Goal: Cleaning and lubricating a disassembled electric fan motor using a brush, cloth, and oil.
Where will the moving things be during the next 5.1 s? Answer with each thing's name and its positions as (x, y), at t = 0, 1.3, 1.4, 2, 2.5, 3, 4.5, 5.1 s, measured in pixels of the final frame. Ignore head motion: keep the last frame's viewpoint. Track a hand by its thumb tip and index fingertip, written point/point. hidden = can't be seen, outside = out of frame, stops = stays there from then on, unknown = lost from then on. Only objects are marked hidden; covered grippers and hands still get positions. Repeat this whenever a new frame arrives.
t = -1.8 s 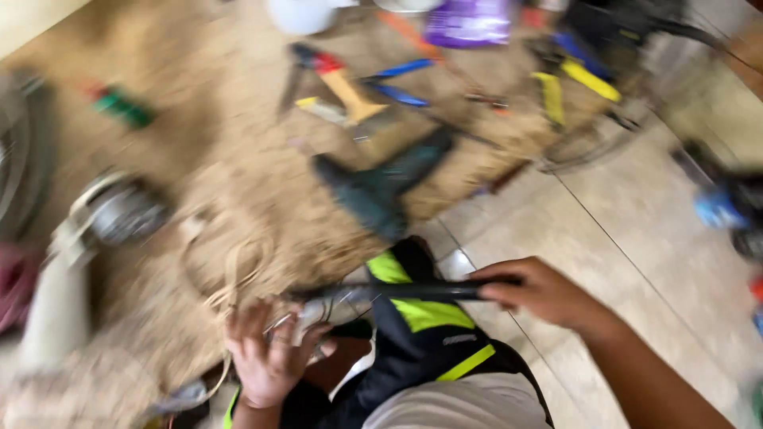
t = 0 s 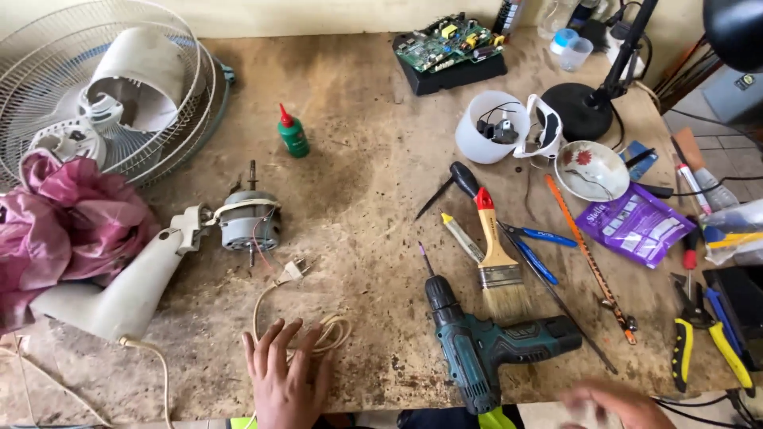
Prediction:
small black fan gearbox with wires: (497, 129) (497, 129) (497, 129) (508, 109) (486, 129) (483, 111) (330, 256) (343, 257)
paintbrush with red-tipped wooden handle: (496, 256) (496, 256) (496, 256) (496, 256) (496, 256) (496, 256) (541, 244) (522, 197)
teal cordless drill: (486, 346) (475, 346) (479, 345) (521, 331) (523, 337) stops
cream power cord with plug: (308, 334) (308, 334) (308, 334) (308, 334) (308, 334) (297, 331) (234, 334) (234, 334)
black tweezers: (434, 199) (449, 181) (454, 187) (487, 224) stops
left hand: (331, 354)/(317, 329) (457, 399)/(455, 336) (462, 396)/(460, 336) (503, 372)/(506, 315) (456, 335)/(451, 296) (314, 341)/(316, 317) (326, 277)/(305, 251) (302, 238)/(341, 234)
right hand: (555, 421)/(545, 383) (424, 211)/(429, 204) (444, 221)/(453, 221) (502, 113)/(520, 112) (484, 144)/(502, 112) (478, 126)/(489, 104) (502, 246)/(517, 238) (506, 209)/(511, 196)

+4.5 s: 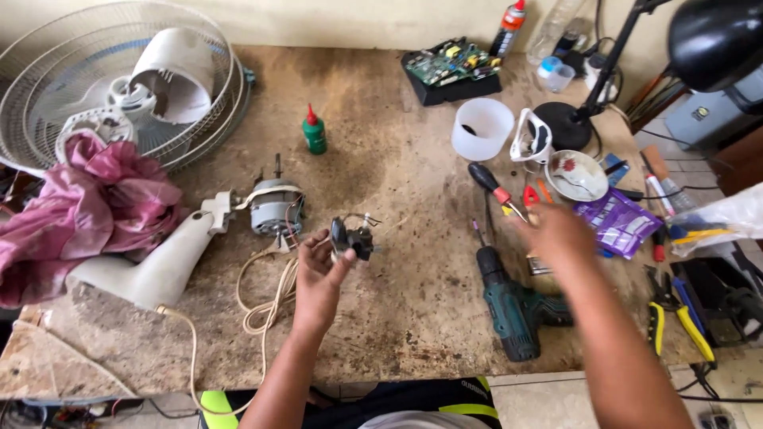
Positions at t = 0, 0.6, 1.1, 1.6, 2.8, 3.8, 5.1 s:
small black fan gearbox with wires: (353, 238) (364, 239) (362, 255) (344, 236) (350, 227) (343, 226) (344, 249)
paintbrush with red-tipped wooden handle: (535, 232) (509, 188) (388, 207) (391, 248) (420, 249) (399, 293) (442, 284)
left hand: (351, 255)/(330, 234) (331, 220)/(362, 221) (347, 234)/(344, 213) (319, 217)/(341, 217) (325, 213)/(355, 224) (324, 221)/(356, 225) (314, 236)/(360, 236)
right hand: (504, 230)/(515, 226) (511, 194)/(514, 185) (395, 196)/(399, 196) (400, 249)/(397, 239) (420, 253)/(415, 246) (405, 287)/(398, 277) (438, 287)/(432, 276)

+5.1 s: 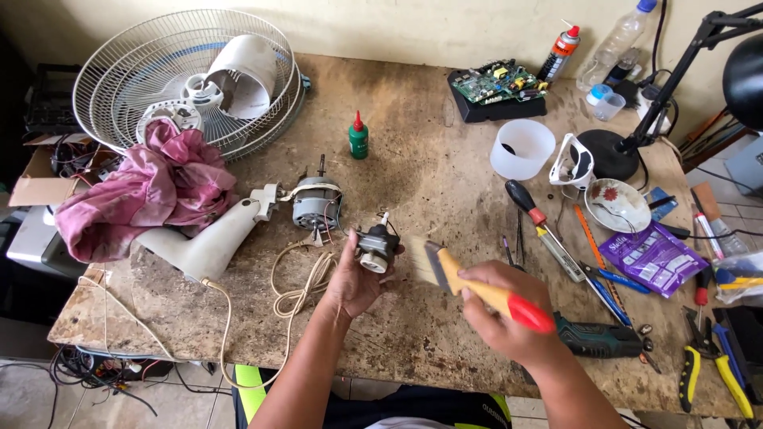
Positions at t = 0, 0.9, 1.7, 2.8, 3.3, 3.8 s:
small black fan gearbox with wires: (377, 248) (384, 245) (390, 265) (396, 273) (390, 268) (386, 249)
paintbrush with red-tipped wooden handle: (471, 284) (491, 280) (444, 242) (453, 243) (447, 242) (433, 246)
left hand: (350, 232)/(393, 238) (374, 256)/(378, 248) (407, 288)/(378, 248) (421, 295)/(380, 256) (412, 288)/(375, 254) (392, 264)/(364, 227)
right hand: (464, 293)/(460, 282) (480, 274)/(482, 277) (405, 247)/(411, 250) (426, 255)/(420, 252) (422, 255)/(415, 249) (422, 254)/(418, 243)

